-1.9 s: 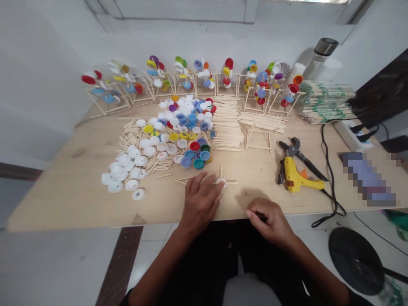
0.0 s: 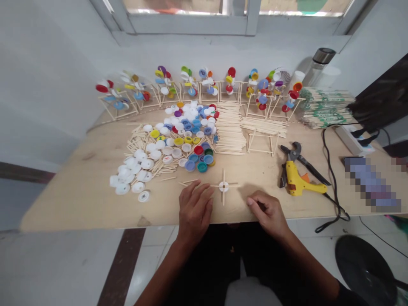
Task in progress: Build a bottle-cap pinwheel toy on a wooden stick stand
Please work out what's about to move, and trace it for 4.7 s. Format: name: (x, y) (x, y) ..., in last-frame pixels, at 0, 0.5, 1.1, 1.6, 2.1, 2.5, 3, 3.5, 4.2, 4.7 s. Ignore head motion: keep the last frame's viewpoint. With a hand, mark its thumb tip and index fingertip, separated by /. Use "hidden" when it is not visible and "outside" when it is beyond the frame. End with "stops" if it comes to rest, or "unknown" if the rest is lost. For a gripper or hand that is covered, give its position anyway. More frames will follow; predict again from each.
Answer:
left hand: (209, 201)/(215, 190) (202, 205)/(208, 193) (199, 207)/(204, 200) (181, 193)/(185, 185) (185, 192)/(190, 183) (173, 182)/(175, 172) (174, 182)/(174, 169) (176, 182)/(179, 171) (177, 183)/(181, 173) (178, 184)/(183, 175)
right hand: (250, 200)/(252, 209) (244, 223)/(244, 231) (303, 244)/(306, 254) (284, 235)/(275, 226) (255, 207)/(249, 207) (255, 206)/(248, 204) (256, 204)/(249, 203) stops

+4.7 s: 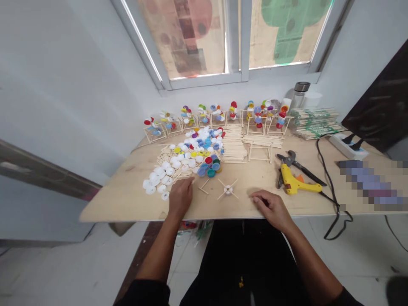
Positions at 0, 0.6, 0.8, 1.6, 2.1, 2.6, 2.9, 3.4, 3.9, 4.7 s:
short wooden stick: (203, 190) (203, 190) (203, 190) (210, 191) stops
short wooden stick: (193, 178) (193, 182) (199, 182) (211, 185) (212, 180) stops
left hand: (191, 185)/(195, 179) (192, 187)/(195, 181) (197, 187)/(200, 182) (208, 191)/(207, 191) (209, 184)/(209, 189) (208, 189)/(208, 192) (208, 188)/(209, 193) (208, 189)/(209, 192) (208, 190)/(210, 188) (207, 188)/(211, 187)
right hand: (255, 199)/(250, 199) (253, 198)/(249, 199) (253, 198)/(249, 200) (253, 199)/(249, 199) (253, 199)/(248, 198) (253, 199)/(248, 198) (252, 198)/(248, 199) (252, 198)/(248, 198) (289, 186)/(284, 182) (297, 192)/(293, 179)

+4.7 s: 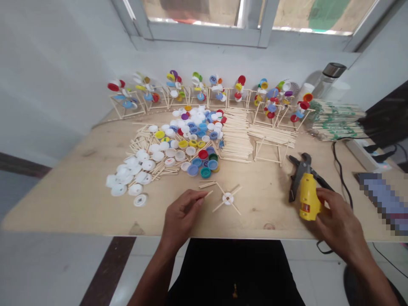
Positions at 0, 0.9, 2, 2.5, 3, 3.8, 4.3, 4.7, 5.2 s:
yellow hot glue gun: (309, 197) (243, 242) (243, 242) (242, 244) (241, 243) (289, 215) (306, 198) (306, 198) (305, 201)
short wooden stick: (207, 196) (211, 203) (212, 203) (213, 206) (210, 204) (205, 203) (210, 203) (212, 202) (216, 203)
left hand: (203, 201)/(207, 197) (206, 209)/(208, 207) (207, 211)/(211, 210) (208, 213)/(209, 211) unknown
right hand: (313, 212)/(311, 196) (239, 244)/(237, 240) (242, 237)/(244, 244) (241, 240)/(245, 248) (244, 244)/(246, 249) (286, 218)/(282, 210) (308, 198)/(306, 196) (309, 206)/(305, 192) (319, 217)/(316, 195)

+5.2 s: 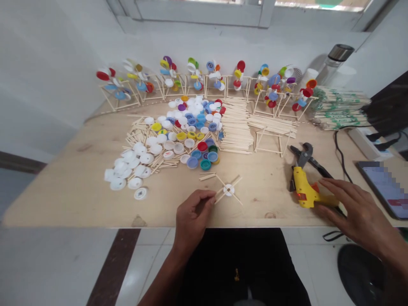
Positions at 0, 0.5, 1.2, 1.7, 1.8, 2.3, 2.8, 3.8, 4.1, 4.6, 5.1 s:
left hand: (214, 201)/(215, 198) (216, 204)/(218, 201) (217, 202)/(221, 198) (217, 202)/(222, 197) (218, 202)/(222, 197) (218, 202)/(223, 198) (217, 202)/(223, 198) (216, 202)/(224, 198) (217, 202)/(223, 199) (218, 200)/(224, 196) (219, 200)/(225, 195)
right hand: (320, 205)/(317, 184) (262, 208)/(254, 200) (248, 202)/(242, 194) (248, 203)/(242, 195) (248, 202)/(242, 195) (248, 202)/(242, 195) (248, 202)/(242, 195) (234, 204)/(227, 194) (236, 204)/(227, 194) (236, 203)/(226, 194) (237, 204)/(229, 193)

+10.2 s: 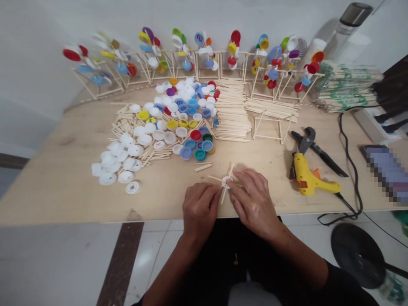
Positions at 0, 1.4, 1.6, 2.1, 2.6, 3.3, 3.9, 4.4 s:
yellow hot glue gun: (307, 178) (307, 178) (307, 178) (307, 178) (307, 178) (304, 176) (308, 186) (257, 212)
short wooden stick: hidden hidden (220, 189) (228, 198) stops
short wooden stick: (203, 168) (203, 168) (203, 168) (203, 168) (208, 174) (209, 179) (204, 182) (212, 185)
left hand: (218, 191)/(222, 191) (224, 200)/(224, 179) (216, 197)/(219, 179) (200, 188)/(203, 182) (201, 174)/(202, 177) (202, 180)/(201, 186) (199, 187)/(200, 188) (207, 190)/(211, 188)
right hand: (236, 194)/(226, 182) (244, 193)/(235, 180) (247, 193)/(239, 178) (253, 191)/(246, 179) (256, 193)/(248, 181) (319, 190)/(313, 171) (301, 198)/(299, 185) (249, 219)/(249, 214)

